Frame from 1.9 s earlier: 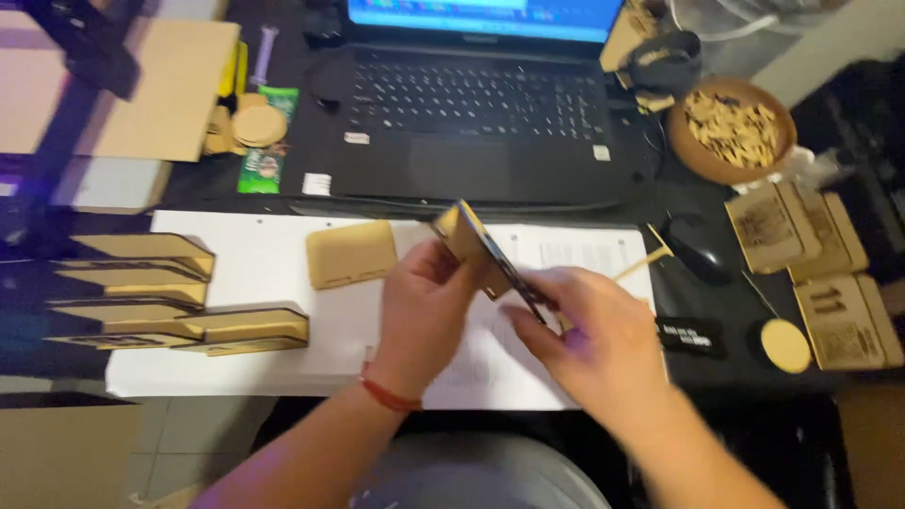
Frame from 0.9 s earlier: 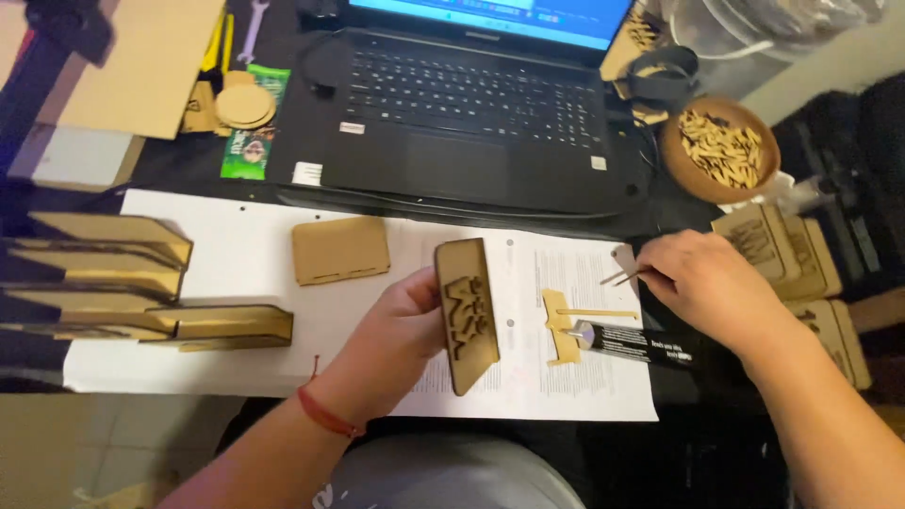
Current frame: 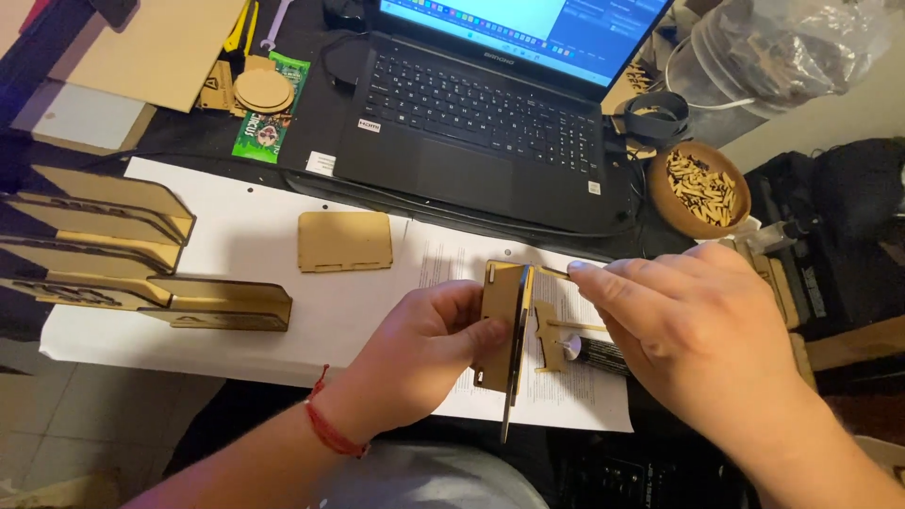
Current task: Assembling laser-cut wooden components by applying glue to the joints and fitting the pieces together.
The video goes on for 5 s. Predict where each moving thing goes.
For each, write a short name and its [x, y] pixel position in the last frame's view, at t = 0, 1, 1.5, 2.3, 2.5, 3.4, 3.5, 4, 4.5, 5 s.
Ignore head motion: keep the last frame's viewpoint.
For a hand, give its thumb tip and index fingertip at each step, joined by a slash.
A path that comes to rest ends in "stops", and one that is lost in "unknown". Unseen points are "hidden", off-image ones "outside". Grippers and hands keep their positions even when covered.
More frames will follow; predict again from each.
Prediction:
wooden KM 656 sign with slotted base: [506, 339] [503, 329] [499, 316] [464, 301] [485, 301] [537, 359] [543, 356] [563, 407] [554, 425] [541, 351]
thin wooden glue applicator stick: [557, 273] [540, 291] [512, 365] [575, 306] [578, 319] [604, 320] stops
left hand: [505, 325]/[521, 320] [503, 306]/[516, 311] [495, 291]/[510, 299] [478, 345]/[489, 315] [496, 340]/[507, 317] [531, 324]/[547, 326] [507, 364]/[557, 278] [590, 474]/[603, 351] [559, 475]/[578, 373] [544, 443]/[531, 250]
right hand: [593, 290]/[575, 274] [595, 339]/[556, 296] [552, 405]/[545, 386] [599, 312]/[589, 307] [591, 318]/[582, 322] [530, 451]/[562, 318] [543, 452]/[571, 324] [576, 498]/[571, 347] [518, 476]/[516, 363] [542, 459]/[537, 333]

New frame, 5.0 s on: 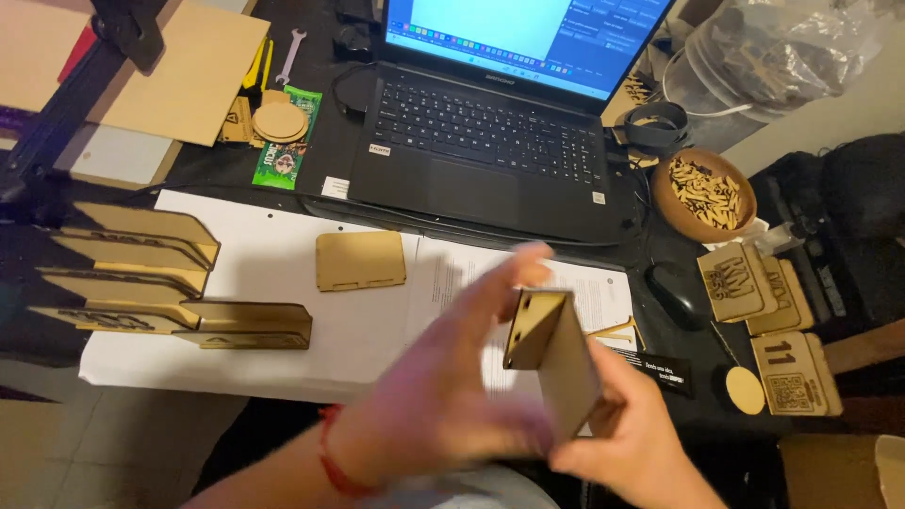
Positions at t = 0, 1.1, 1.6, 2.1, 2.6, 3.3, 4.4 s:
wooden KM 656 sign with slotted base: [554, 356] [482, 300] [494, 290] [495, 277] stops
wooden number 12 QR panel: [361, 260] [361, 260] [361, 260] [394, 258] [429, 245] outside outside
left hand: [560, 442]/[539, 259] [456, 296]/[463, 268] [407, 287]/[411, 266] [363, 273]/[369, 249] [411, 284]/[390, 250] [465, 481]/[472, 456] outside
right hand: [561, 462]/[549, 339] [557, 331]/[541, 291] [543, 297]/[536, 276] [564, 286]/[565, 267] [586, 383]/[577, 371] [512, 480]/[498, 478] outside

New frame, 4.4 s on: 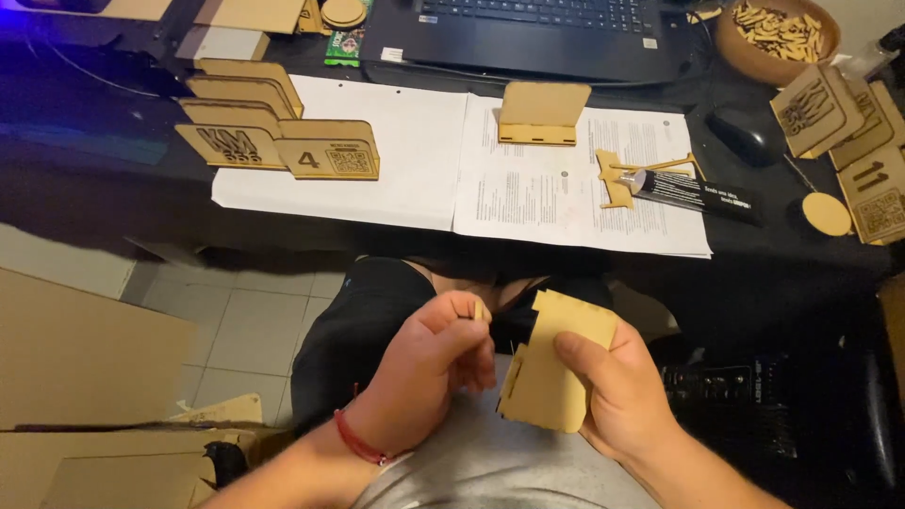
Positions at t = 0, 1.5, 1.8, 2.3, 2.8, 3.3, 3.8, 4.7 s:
wooden number 12 QR panel: [556, 362] [548, 381] [553, 384] [564, 388] [570, 377] [526, 355] [553, 416] [550, 429]
left hand: [485, 328]/[478, 341] [521, 404]/[491, 440] [514, 400]/[490, 438] [511, 402]/[486, 435] [472, 417]/[504, 429] [476, 338]/[486, 360] [520, 363]/[491, 398] [536, 383]/[484, 408]
right hand: [559, 338]/[545, 316] [547, 352]/[536, 338] [555, 361]/[551, 344] [574, 366]/[578, 336] [574, 352]/[561, 321] [542, 369]/[534, 354] [589, 390]/[571, 367] [598, 402]/[604, 400]

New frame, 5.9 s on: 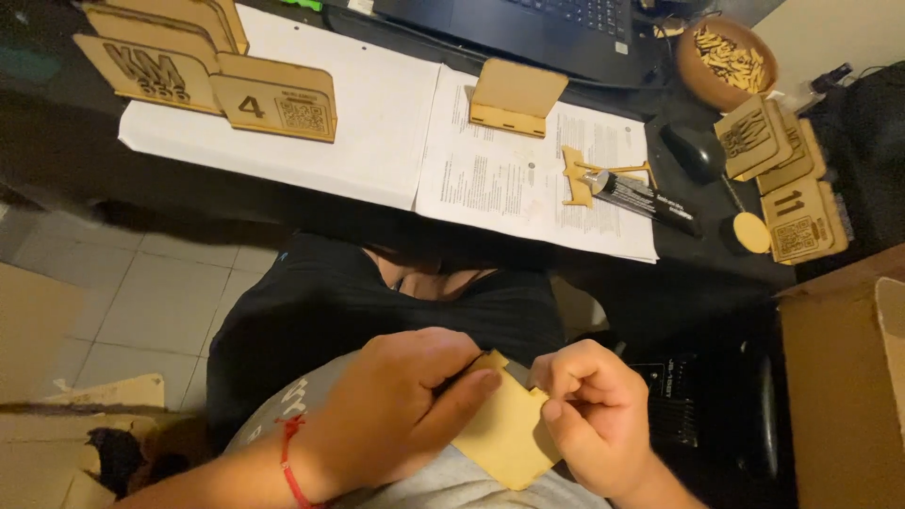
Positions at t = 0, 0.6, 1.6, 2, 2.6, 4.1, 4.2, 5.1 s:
wooden number 12 QR panel: [506, 423] [499, 424] [512, 426] [512, 426] [511, 426] hidden [519, 316] [568, 205]
right hand: [547, 397]/[561, 408] [547, 410]/[541, 406] [562, 408]/[558, 418] [563, 409]/[546, 398] [564, 404]/[551, 404] [562, 338]/[555, 345] [573, 326]/[551, 318] [617, 233]/[615, 217]

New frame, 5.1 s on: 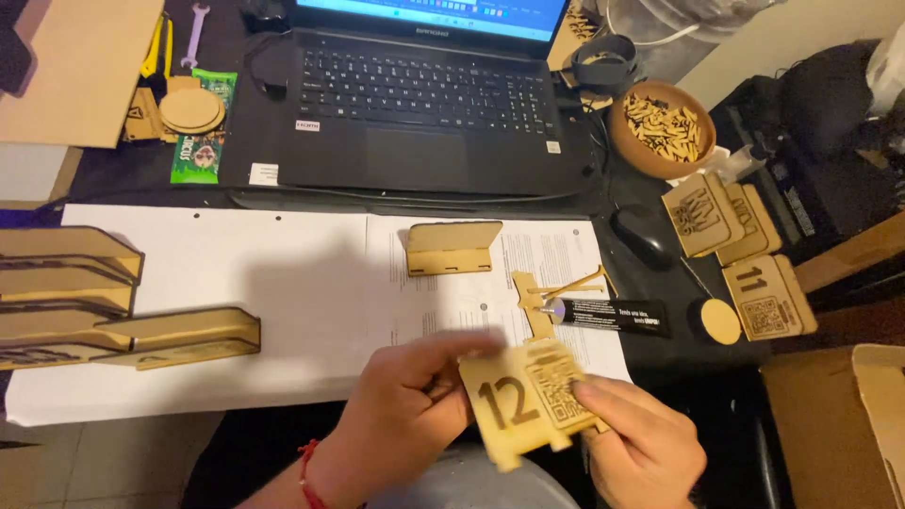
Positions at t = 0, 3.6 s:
wooden number 12 QR panel: [530, 400] [640, 363]
right hand: [588, 405]/[583, 389] [649, 383]/[630, 353]

